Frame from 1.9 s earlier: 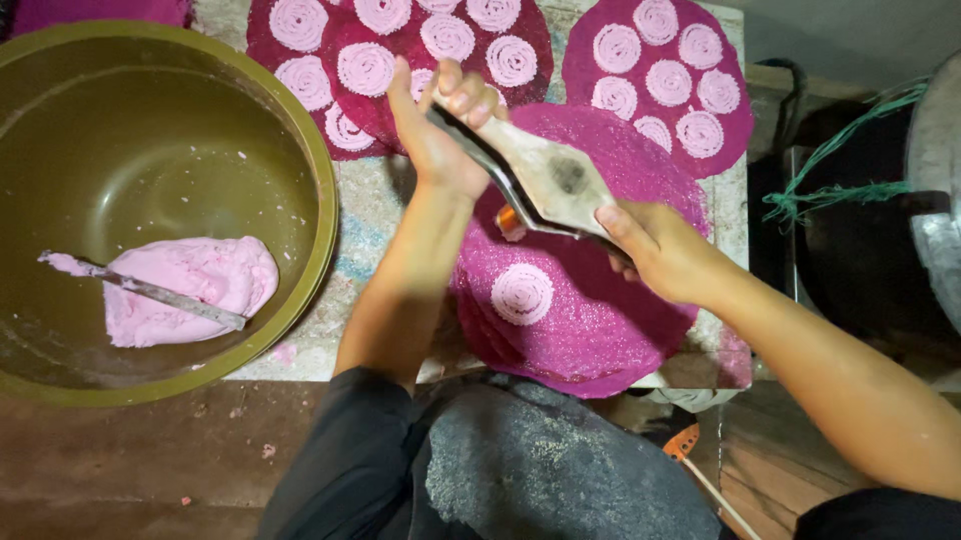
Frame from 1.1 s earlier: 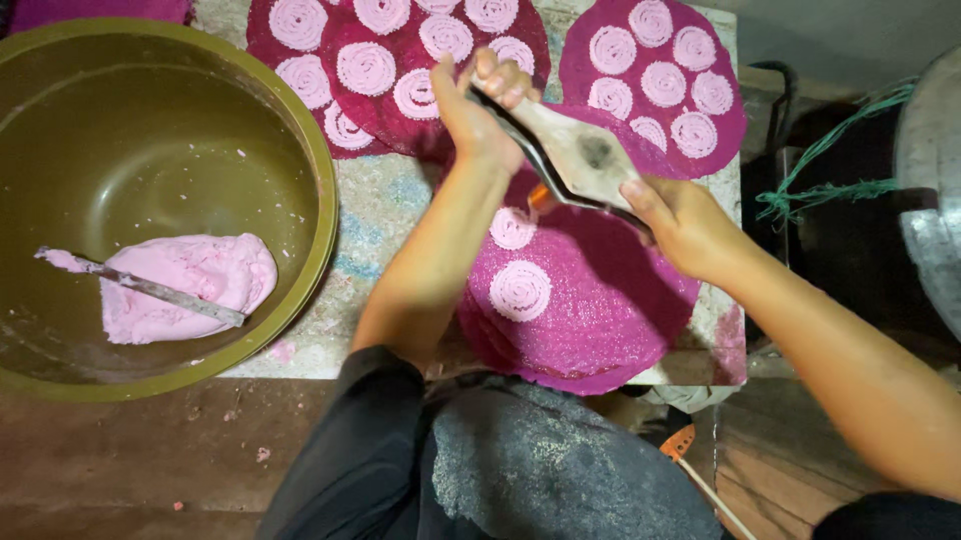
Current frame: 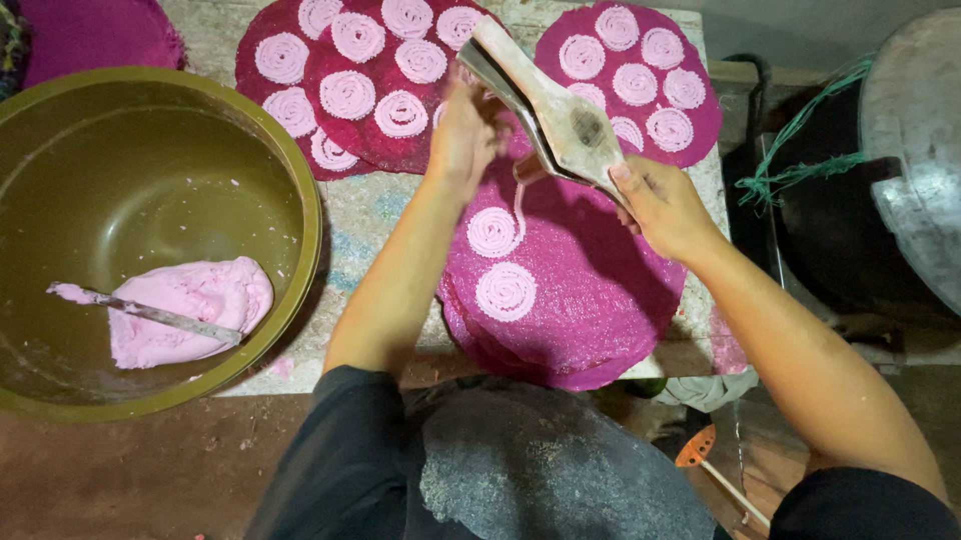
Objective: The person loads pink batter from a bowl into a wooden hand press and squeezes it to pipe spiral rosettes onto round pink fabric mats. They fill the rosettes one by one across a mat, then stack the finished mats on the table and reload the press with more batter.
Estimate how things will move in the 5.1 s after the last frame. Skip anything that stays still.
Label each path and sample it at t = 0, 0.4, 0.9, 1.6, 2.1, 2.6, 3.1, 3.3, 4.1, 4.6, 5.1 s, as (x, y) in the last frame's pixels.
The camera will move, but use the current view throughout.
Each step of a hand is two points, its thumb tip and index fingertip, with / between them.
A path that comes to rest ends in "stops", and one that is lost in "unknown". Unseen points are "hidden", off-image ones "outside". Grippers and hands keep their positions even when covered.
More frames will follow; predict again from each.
wooden hand press with orange nozzle: (568, 135) (559, 120) (620, 165) (678, 205) (494, 432) (54, 352) outside (17, 310) (38, 307) (89, 296) (70, 288)
thin flat spatula knife: (150, 312) (150, 312) (150, 312) (150, 312) (150, 312) (150, 312) (150, 312) (173, 291) (232, 304) (221, 247) (128, 263)
left hand: (462, 45)/(521, 70) (518, 161)/(514, 133) (465, 218)/(462, 200) (447, 244)/(460, 228) (527, 489)/(552, 439) (124, 358)/(144, 320) (54, 304)/(9, 291) (59, 288)/(2, 281) (78, 290)/(15, 270) (124, 300)/(29, 239) (103, 295)/(62, 263)
right hand: (615, 166)/(611, 198) (599, 149)/(595, 181) (666, 210)/(623, 232) (714, 272)/(655, 265) (585, 352)/(573, 322) (394, 392)/(405, 340) (165, 302)/(154, 284) (194, 300)/(203, 290) (261, 299)/(252, 303) (231, 229)/(257, 240) (198, 253)/(178, 235)

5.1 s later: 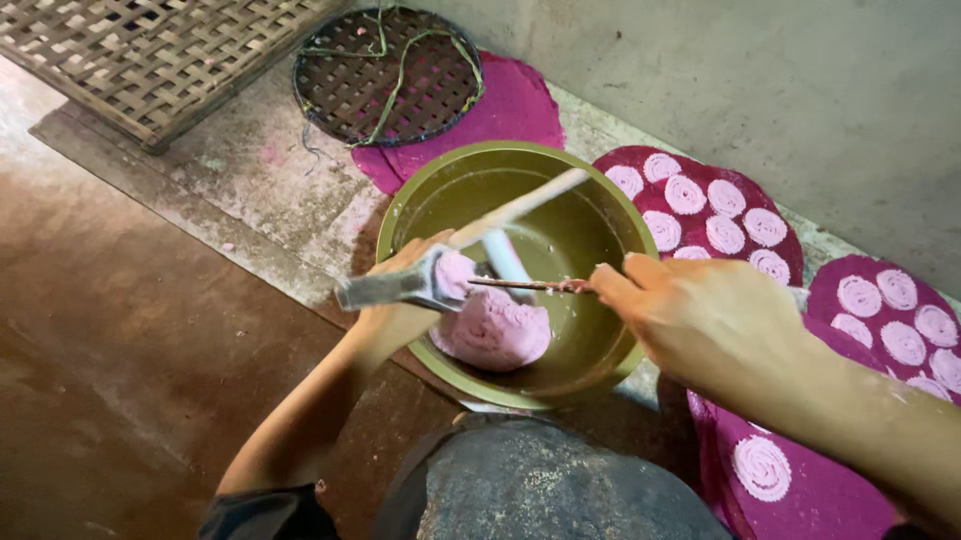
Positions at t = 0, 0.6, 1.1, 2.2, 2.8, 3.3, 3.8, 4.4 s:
wooden hand press with orange nozzle: (453, 270) (464, 262) (394, 222) (641, 413) outside outside outside (846, 478)
thin flat spatula knife: (544, 285) (539, 265) (566, 265) (489, 317) stops
round magenta fabric mat: (811, 435) (811, 435) (811, 435) (811, 435) (811, 435) (771, 434) (778, 433) (814, 421)
left hand: (469, 286)/(461, 251) (478, 278)/(458, 213) (413, 252)/(411, 234) (641, 440)/(634, 402) outside/(820, 534) (766, 336)/(745, 306) (678, 387)/(679, 357) (711, 357)/(684, 296)
right hand: (632, 314)/(619, 293) (608, 294)/(598, 274) (621, 296)/(611, 281) (696, 515)/(762, 490) outside outside outside outside/(802, 505)

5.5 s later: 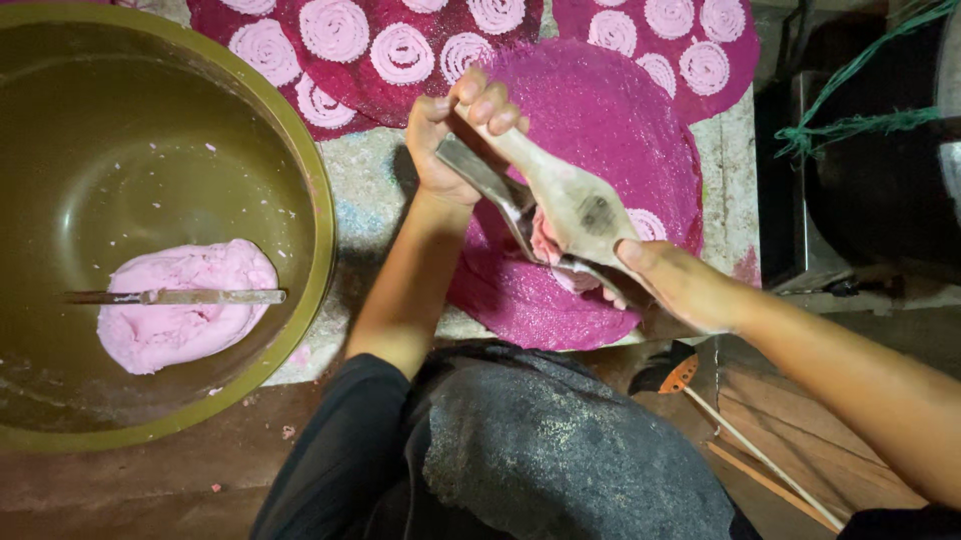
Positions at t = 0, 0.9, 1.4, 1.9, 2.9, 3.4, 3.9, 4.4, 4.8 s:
wooden hand press with orange nozzle: (568, 218) (602, 215) (637, 160) (695, 151) (569, 215) (603, 211) (605, 199) (601, 202) (568, 214)
left hand: (446, 105)/(462, 105) (429, 61)/(487, 110) (495, 265)/(500, 234) (170, 302)/(175, 307) (440, 106)/(461, 110) (443, 89)/(484, 96) (435, 68)/(482, 72) (440, 77)/(484, 85) (404, 79)/(448, 89)
right hand: (628, 244)/(591, 280) (697, 256)/(636, 291) (701, 203)/(659, 216) (775, 210)/(683, 192) (629, 237)/(611, 281) (675, 233)/(649, 287) (670, 222)/(653, 279) (668, 232)/(655, 291) (635, 243)/(623, 303)

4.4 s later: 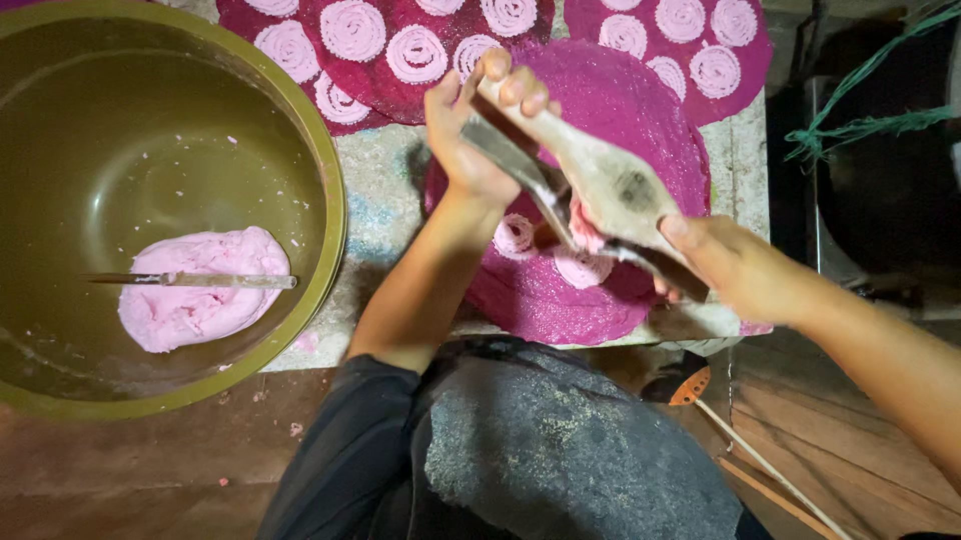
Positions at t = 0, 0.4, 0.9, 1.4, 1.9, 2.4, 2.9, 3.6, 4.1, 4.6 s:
wooden hand press with orange nozzle: (605, 195) (571, 206) (546, 177) (613, 166) (652, 139) (694, 186) (725, 216) (736, 227) (731, 232) (634, 177)
left hand: (450, 71)/(491, 79) (415, 72)/(457, 82) (387, 34)/(430, 49) (472, 11)/(520, 26) (577, 183)/(580, 176) (488, 195)/(492, 186) (479, 206)/(484, 190) (477, 204)/(487, 197) (486, 205)/(489, 198) (270, 163)/(260, 109)
right hand: (671, 225)/(660, 287) (638, 236)/(626, 298) (608, 209)/(601, 264) (669, 201)/(649, 243) (712, 184)/(660, 205) (751, 254)/(671, 228) (769, 278)/(678, 249) (772, 302)/(685, 263) (768, 304)/(683, 268) (711, 227)/(624, 232)

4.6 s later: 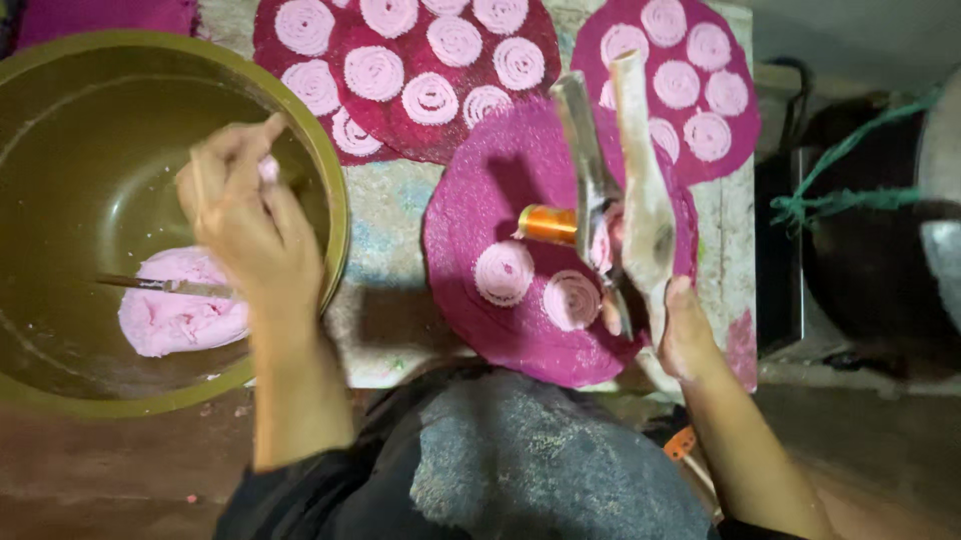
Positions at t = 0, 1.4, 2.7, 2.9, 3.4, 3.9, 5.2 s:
wooden hand press with orange nozzle: (623, 228) (563, 162) (603, 129) (658, 175) (713, 281) (575, 288) (523, 274)
left hand: (282, 187)/(279, 138) (420, 52)/(452, 84) (508, 170)/(510, 147) (502, 208)/(510, 180) (253, 262)/(230, 243) (544, 420)/(571, 416) (465, 379)/(481, 374)
right hand: (691, 281)/(611, 279) (612, 178)/(611, 207) (642, 160)/(609, 199) (705, 212)/(611, 238) (706, 331)/(661, 370) (571, 335)/(549, 401) (568, 292)/(491, 322)

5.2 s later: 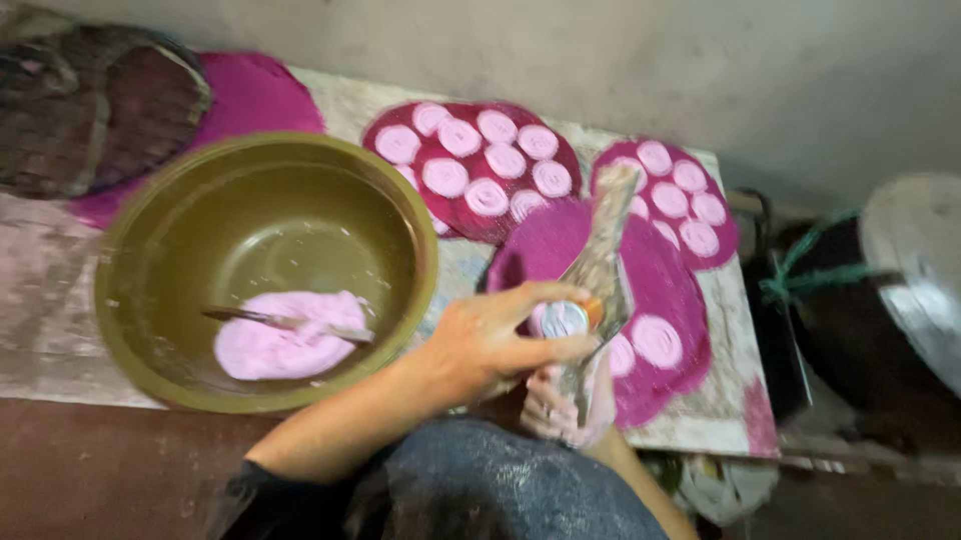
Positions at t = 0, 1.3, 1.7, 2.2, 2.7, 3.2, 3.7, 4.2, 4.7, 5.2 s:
wooden hand press with orange nozzle: (589, 300) (574, 237) (584, 227) (581, 227) (580, 217) (625, 221) (656, 226) (676, 236) (683, 273) (688, 312)
left hand: (556, 369)/(583, 344) (486, 152)/(511, 177) (491, 139)/(515, 166) (491, 141)/(514, 164) (496, 127)/(516, 152) (557, 127)/(578, 144) (598, 269)/(604, 266) (581, 247)/(584, 243) (587, 258)/(588, 241) (557, 249)/(556, 235)
right hand: (612, 335)/(552, 354) (611, 258)/(605, 276) (623, 247)/(616, 271) (622, 247)/(617, 282) (616, 240)/(608, 256) (660, 243)/(655, 263) (693, 257)/(680, 285) (712, 265)/(685, 292) (716, 318)/(665, 329) (714, 356)/(658, 358)

